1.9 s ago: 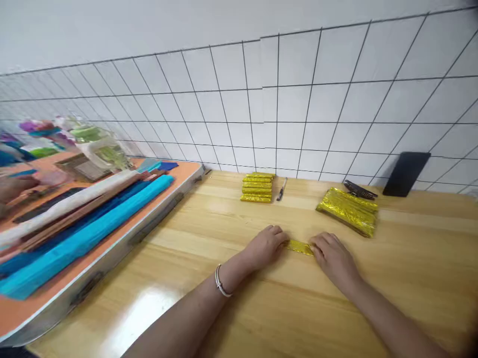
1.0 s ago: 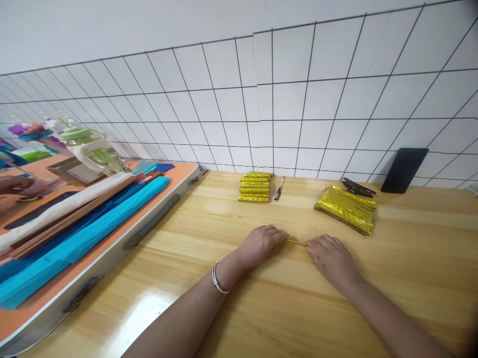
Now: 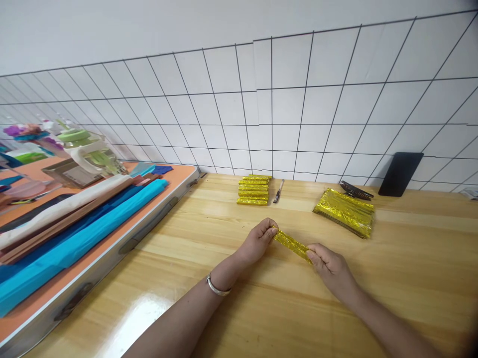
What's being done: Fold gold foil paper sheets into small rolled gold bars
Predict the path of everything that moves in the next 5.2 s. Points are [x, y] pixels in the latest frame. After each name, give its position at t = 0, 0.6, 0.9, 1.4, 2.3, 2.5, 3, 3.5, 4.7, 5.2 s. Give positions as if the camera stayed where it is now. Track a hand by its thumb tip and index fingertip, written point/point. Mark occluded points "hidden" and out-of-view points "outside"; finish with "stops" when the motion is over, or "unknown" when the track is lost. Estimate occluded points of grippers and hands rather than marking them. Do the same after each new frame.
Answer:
gold foil paper sheet: [293, 245] [299, 248] [296, 253] [297, 258] [293, 265] [294, 263] [297, 259] stops
left hand: [277, 228]/[277, 234] [284, 237]/[281, 239] [289, 249]/[287, 248] [287, 252]/[287, 255] [289, 261]/[282, 264] [285, 259]/[280, 262] [287, 256]/[284, 260] [279, 246]/[275, 253] [282, 249]/[270, 251] [280, 247]/[269, 251]
right hand: [310, 254]/[306, 259] [311, 253]/[303, 250] [309, 256]/[302, 252] [312, 260]/[301, 254] [303, 264]/[298, 269] [309, 260]/[304, 267] [307, 259]/[310, 268] [313, 255]/[310, 264] [312, 256]/[309, 263] [312, 257]/[314, 268]

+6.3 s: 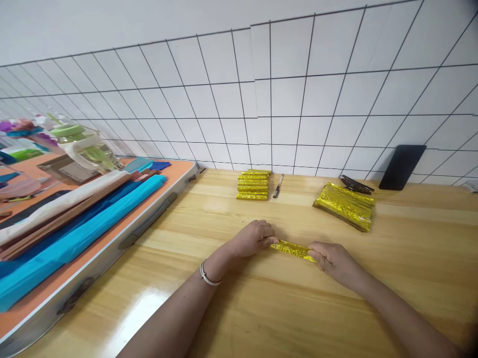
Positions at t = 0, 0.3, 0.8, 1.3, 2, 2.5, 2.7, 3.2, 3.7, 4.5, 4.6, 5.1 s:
gold foil paper sheet: [293, 251] [297, 261] [294, 250] [295, 253] [297, 254] [296, 250] [297, 249] [298, 245] [295, 260] [295, 260] [296, 260] [297, 250]
left hand: [280, 241]/[272, 244] [299, 261]/[288, 258] [283, 245]/[277, 248] [282, 246]/[278, 249] [284, 247]/[278, 250] [277, 239]/[278, 245] [277, 238]/[278, 244] [278, 233]/[278, 240] [290, 257]/[288, 256] [291, 256]/[291, 259] [292, 257]/[293, 260] [283, 242]/[279, 249]
right hand: [310, 253]/[317, 265] [304, 258]/[308, 267] [310, 253]/[313, 262] [311, 253]/[317, 263] [312, 252]/[316, 262] [314, 251]/[312, 259] [315, 250]/[311, 258] [315, 248]/[317, 259] [304, 259]/[308, 267] [303, 258]/[305, 265] [303, 259]/[306, 268] [311, 248]/[309, 254]

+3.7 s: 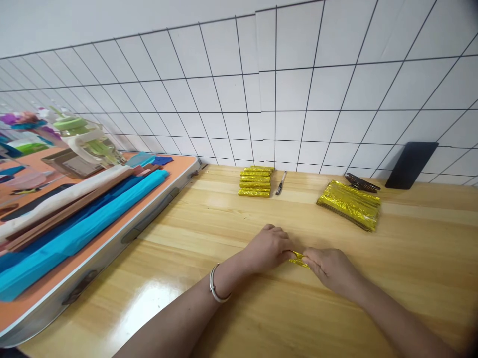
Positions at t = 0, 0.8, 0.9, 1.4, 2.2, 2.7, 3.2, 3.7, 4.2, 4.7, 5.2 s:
gold foil paper sheet: [298, 259] [298, 258] [299, 259] [301, 248] [300, 240] [301, 240] [301, 240] [298, 247] [301, 247] [301, 252] [300, 252]
left hand: [293, 255]/[291, 254] [294, 254]/[294, 257] [295, 255]/[296, 258] [286, 240]/[282, 247] [282, 227]/[285, 231] [281, 228]/[285, 230] [286, 241]/[289, 231] [289, 236]/[290, 233] [289, 241]/[292, 236] [280, 229]/[282, 232] [277, 251]/[283, 251]
right hand: [307, 258]/[311, 266] [306, 256]/[308, 263] [306, 257]/[309, 266] [315, 247]/[312, 253] [320, 241]/[308, 235] [321, 241]/[309, 235] [320, 240]/[309, 235] [312, 254]/[307, 241] [316, 246]/[309, 244] [315, 249]/[307, 246] [314, 250]/[307, 246]

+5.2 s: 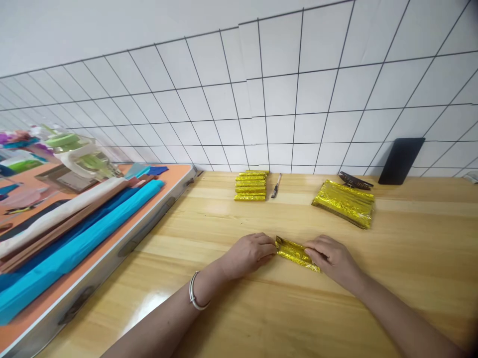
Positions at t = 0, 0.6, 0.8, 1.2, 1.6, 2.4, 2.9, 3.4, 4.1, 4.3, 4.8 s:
left hand: [273, 255]/[279, 254] [272, 260]/[281, 259] [273, 263]/[282, 262] [276, 260]/[282, 260] [278, 257]/[285, 258] [278, 259]/[281, 261] [277, 263]/[284, 261] [279, 261]/[284, 260] [275, 259]/[275, 265] [275, 261]/[273, 264] [275, 259]/[271, 262]
right hand: [310, 251]/[303, 248] [308, 252]/[301, 245] [309, 251]/[302, 246] [309, 249]/[301, 244] [315, 246]/[307, 237] [324, 278]/[314, 271] [327, 273]/[315, 267] [322, 270]/[318, 270] [320, 270]/[328, 277] [320, 270]/[327, 276] [322, 269]/[327, 272]

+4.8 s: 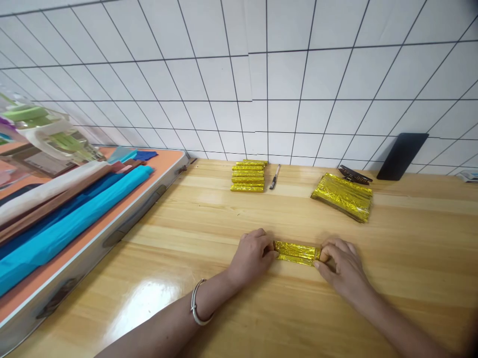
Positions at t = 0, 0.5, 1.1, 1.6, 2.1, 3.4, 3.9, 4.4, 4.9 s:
left hand: [274, 252]/[270, 254] [277, 259]/[286, 260] [285, 279]/[285, 276] [282, 282]/[289, 273] [268, 277]/[288, 268] [272, 278]/[280, 265] [271, 278]/[280, 260] [269, 278]/[280, 259] [277, 282]/[282, 255]
right hand: [320, 262]/[325, 264] [324, 263]/[324, 261] [325, 264]/[316, 258] [316, 278]/[298, 263] [332, 283]/[314, 268] [347, 288]/[326, 268] [311, 290]/[298, 266] [305, 299]/[291, 267] [288, 286]/[285, 256]

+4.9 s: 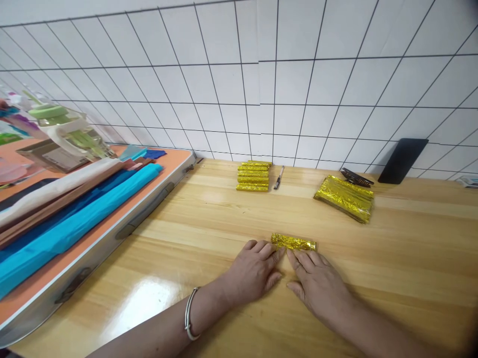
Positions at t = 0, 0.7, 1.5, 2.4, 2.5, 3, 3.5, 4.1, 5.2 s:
gold foil paper sheet: [294, 244] [296, 255] [289, 267] [293, 242] stops
left hand: [282, 277]/[286, 252] [273, 256]/[279, 246] [282, 276]/[299, 242] [272, 242]/[281, 240] [268, 246]/[279, 243] [276, 250]/[280, 245] [273, 252]/[279, 244] [272, 248]/[275, 247] [270, 243]/[270, 248]
right hand: [291, 282]/[289, 253] [302, 318]/[298, 287] [312, 254]/[301, 250] [318, 244]/[304, 235] [318, 245]/[304, 236] [314, 246]/[304, 235] [316, 248]/[304, 240] [316, 245]/[311, 247] [314, 241]/[315, 246]

